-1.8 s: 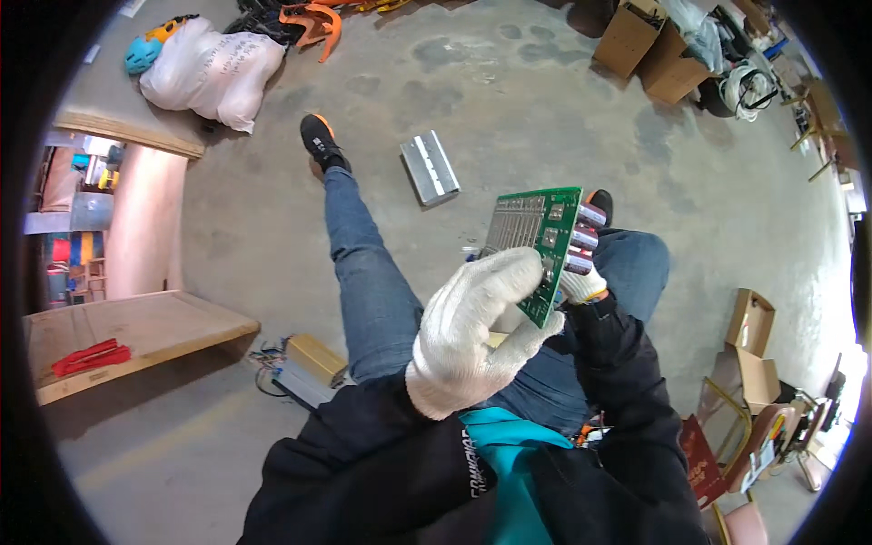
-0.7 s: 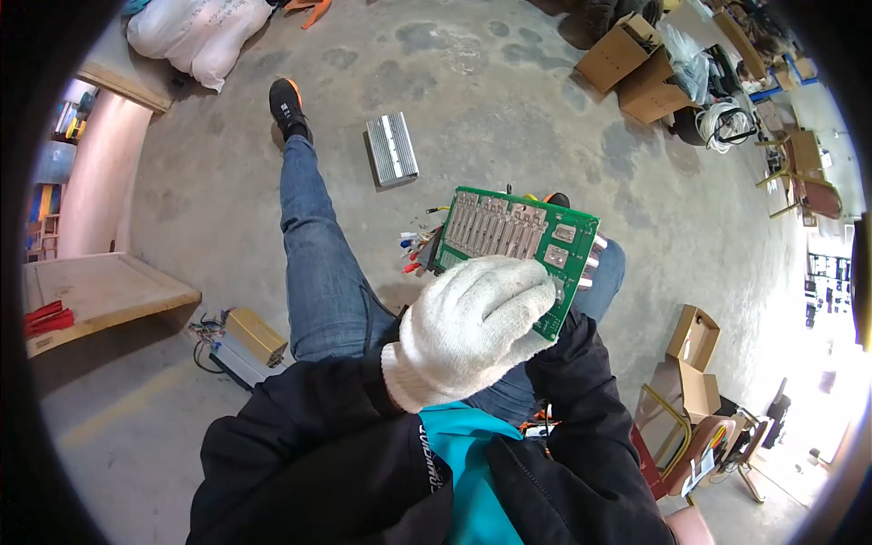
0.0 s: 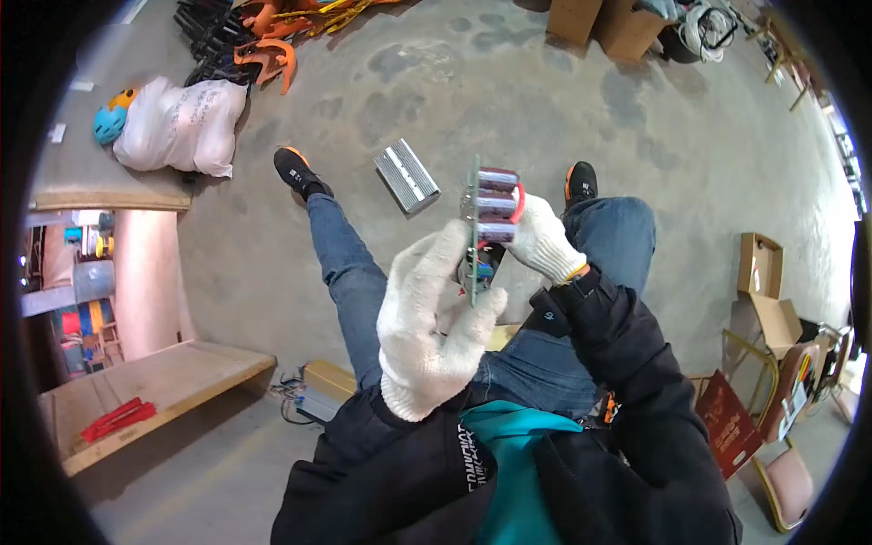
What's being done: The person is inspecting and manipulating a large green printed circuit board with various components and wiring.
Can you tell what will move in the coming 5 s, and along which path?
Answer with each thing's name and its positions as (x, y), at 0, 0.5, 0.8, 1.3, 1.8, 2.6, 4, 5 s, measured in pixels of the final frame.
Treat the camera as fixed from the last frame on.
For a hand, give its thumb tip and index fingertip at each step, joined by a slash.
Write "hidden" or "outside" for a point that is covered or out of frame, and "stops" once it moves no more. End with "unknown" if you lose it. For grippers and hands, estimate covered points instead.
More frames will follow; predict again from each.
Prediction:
green circuit board with wires: (489, 225) (493, 231) (520, 239) (528, 247) (500, 244) (450, 242) (469, 241) (468, 228)
left hand: (492, 294)/(457, 222) (503, 303)/(465, 234) (546, 319)/(534, 266) (564, 332)/(560, 287) (508, 327)/(496, 263) (417, 332)/(392, 273) (453, 312)/(406, 261) (425, 293)/(401, 252)
right hand: (476, 226)/(479, 208) (479, 229)/(481, 212) (530, 198)/(505, 201) (513, 203)/(486, 210) (491, 217)/(491, 200) (501, 209)/(504, 190) (527, 197)/(522, 171) (544, 195)/(535, 168)

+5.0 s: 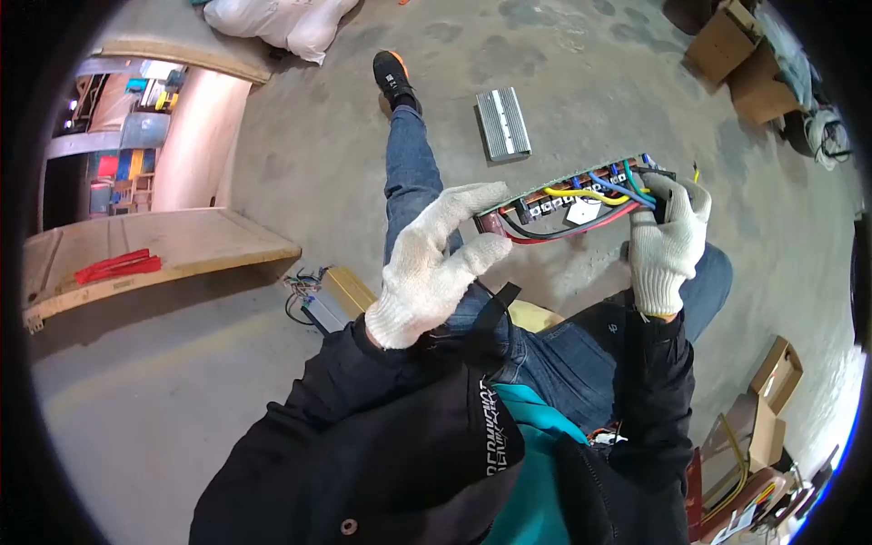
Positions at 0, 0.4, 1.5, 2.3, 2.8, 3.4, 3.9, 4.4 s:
green circuit board with wires: (568, 200) (568, 199) (596, 206) (613, 221) (613, 233) (622, 244) stops
thin screwdriver: hidden hidden (698, 211) (699, 210) (687, 197) hidden hidden (676, 191)
left hand: (504, 246)/(492, 193) (504, 235)/(499, 188) (554, 288)/(530, 199) (587, 333)/(573, 275) (589, 341)/(598, 275) (601, 368)/(622, 316) (608, 375)/(630, 336) (603, 371)/(641, 329)
right hand: (646, 204)/(650, 174) (645, 201)/(650, 177) (650, 202)/(659, 182) (646, 190)/(661, 178) (638, 198)/(631, 183) unknown

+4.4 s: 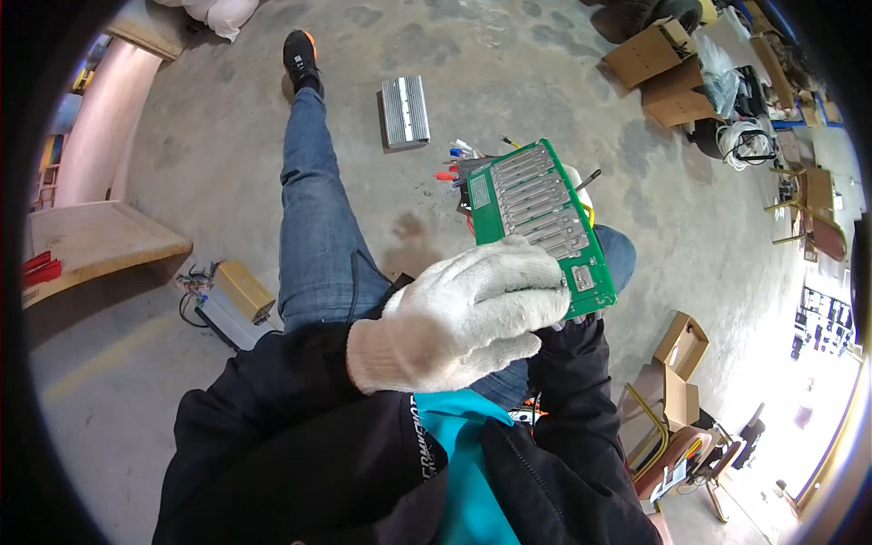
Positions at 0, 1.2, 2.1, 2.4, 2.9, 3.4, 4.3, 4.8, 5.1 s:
green circuit board with wires: (538, 223) (538, 226) (539, 228) (540, 228) (513, 223) (471, 207) (455, 190) (510, 220) (519, 228)
thin screwdriver: (587, 180) (586, 181) (587, 182) (586, 181) (567, 182) (535, 173) (530, 172) (557, 180) (562, 177)
left hand: (524, 348)/(565, 304) (522, 357)/(563, 319) (525, 367)/(565, 327) (526, 368)/(568, 326) (490, 311)/(527, 249) (433, 265)/(428, 166) (419, 228)/(403, 159) (496, 319)/(533, 290) (523, 334)/(559, 316)
right hand: (611, 183)/(536, 160) (549, 187)/(530, 167) (544, 186)/(532, 166) (551, 186)/(537, 167) (520, 185)/(528, 172) (514, 188)/(524, 173) (512, 188)/(523, 175) (512, 190)/(519, 173) (526, 179)/(517, 168)

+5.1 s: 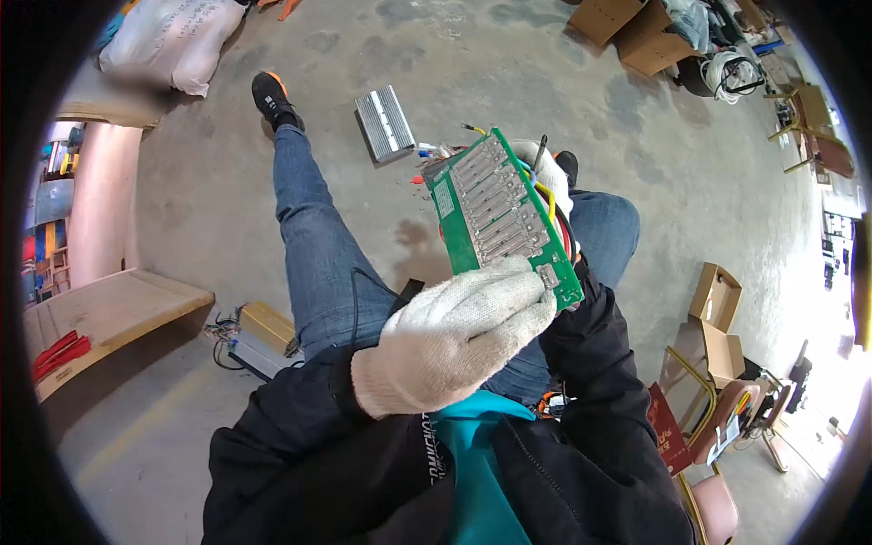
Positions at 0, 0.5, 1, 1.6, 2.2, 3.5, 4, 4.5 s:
green circuit board with wires: (500, 218) (507, 220) (474, 210) (417, 190) (413, 193) (479, 211) stops
thin screwdriver: (540, 153) (544, 152) (527, 160) (501, 161) (499, 162) (550, 160) stops
left hand: (523, 327)/(550, 304) (519, 340)/(558, 314) (431, 266)/(440, 220) (362, 227)/(358, 179) (369, 246)/(353, 179) (477, 324)/(501, 285) (481, 322)/(509, 300) (487, 323)/(511, 304)
right hand: (502, 164)/(492, 155) (517, 149)/(467, 160) (496, 173)/(501, 153) (491, 178)/(499, 162) (492, 179)/(499, 164) (508, 166)/(512, 142) (506, 165)/(510, 143) (509, 160)/(504, 145)

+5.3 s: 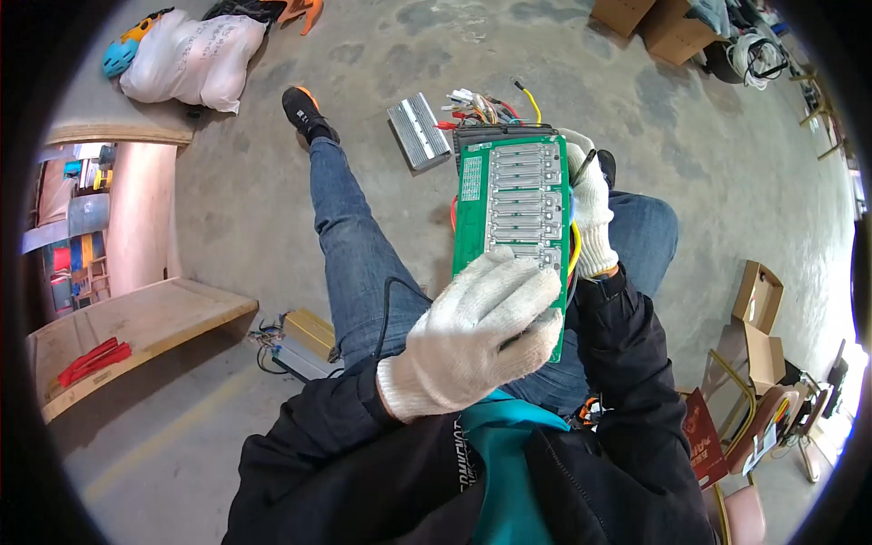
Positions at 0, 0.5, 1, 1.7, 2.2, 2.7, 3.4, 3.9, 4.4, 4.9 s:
green circuit board with wires: (515, 226) (516, 226) (506, 231) (485, 233) (485, 236) (487, 235) (488, 235) (505, 221) stops
thin screwdriver: (585, 166) (585, 166) (566, 173) hidden hidden hidden hidden (581, 175) (587, 173) (591, 174)
left hand: (536, 335)/(555, 321) (537, 336)/(559, 320) (512, 331)/(519, 271) (484, 324)/(443, 214) (461, 313)/(452, 220) (459, 314)/(458, 223) (462, 311)/(465, 220) (489, 321)/(526, 261) (496, 329)/(544, 282) (509, 321)/(549, 289)
right hand: (542, 161)/(547, 135) (547, 158)/(548, 134) (527, 175)/(529, 151) (523, 184)/(523, 158) (521, 185)/(525, 159) (525, 187)/(527, 161) (525, 185)/(528, 160) (532, 176)/(541, 154) (530, 181)/(543, 151) (532, 177)/(545, 147)

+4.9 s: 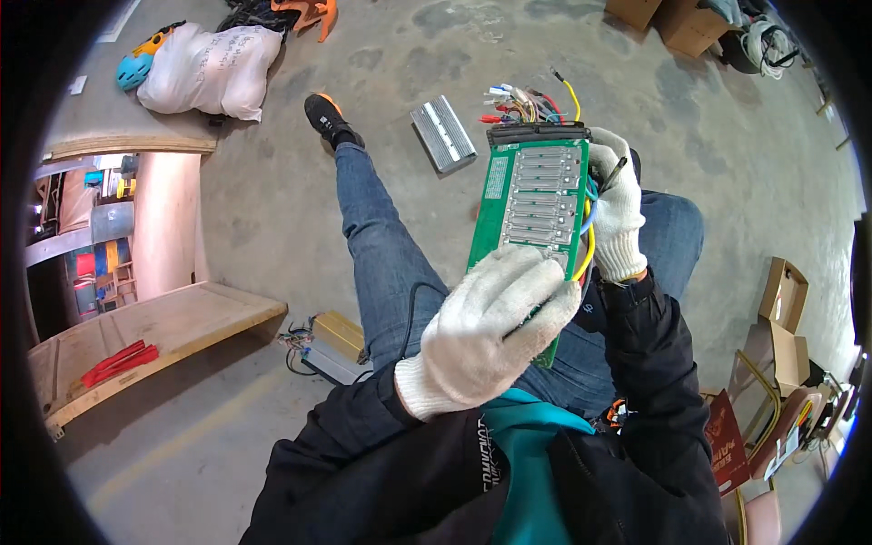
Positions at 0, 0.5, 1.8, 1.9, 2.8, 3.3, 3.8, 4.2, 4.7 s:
green circuit board with wires: (533, 226) (527, 235) (514, 238) (514, 238) (515, 239) stops
left hand: (536, 323)/(575, 292) (500, 323)/(530, 261) (486, 319)/(490, 234) (486, 319)/(489, 234) (498, 314)/(479, 233) (490, 310)/(482, 236) (482, 309)/(496, 233) stops

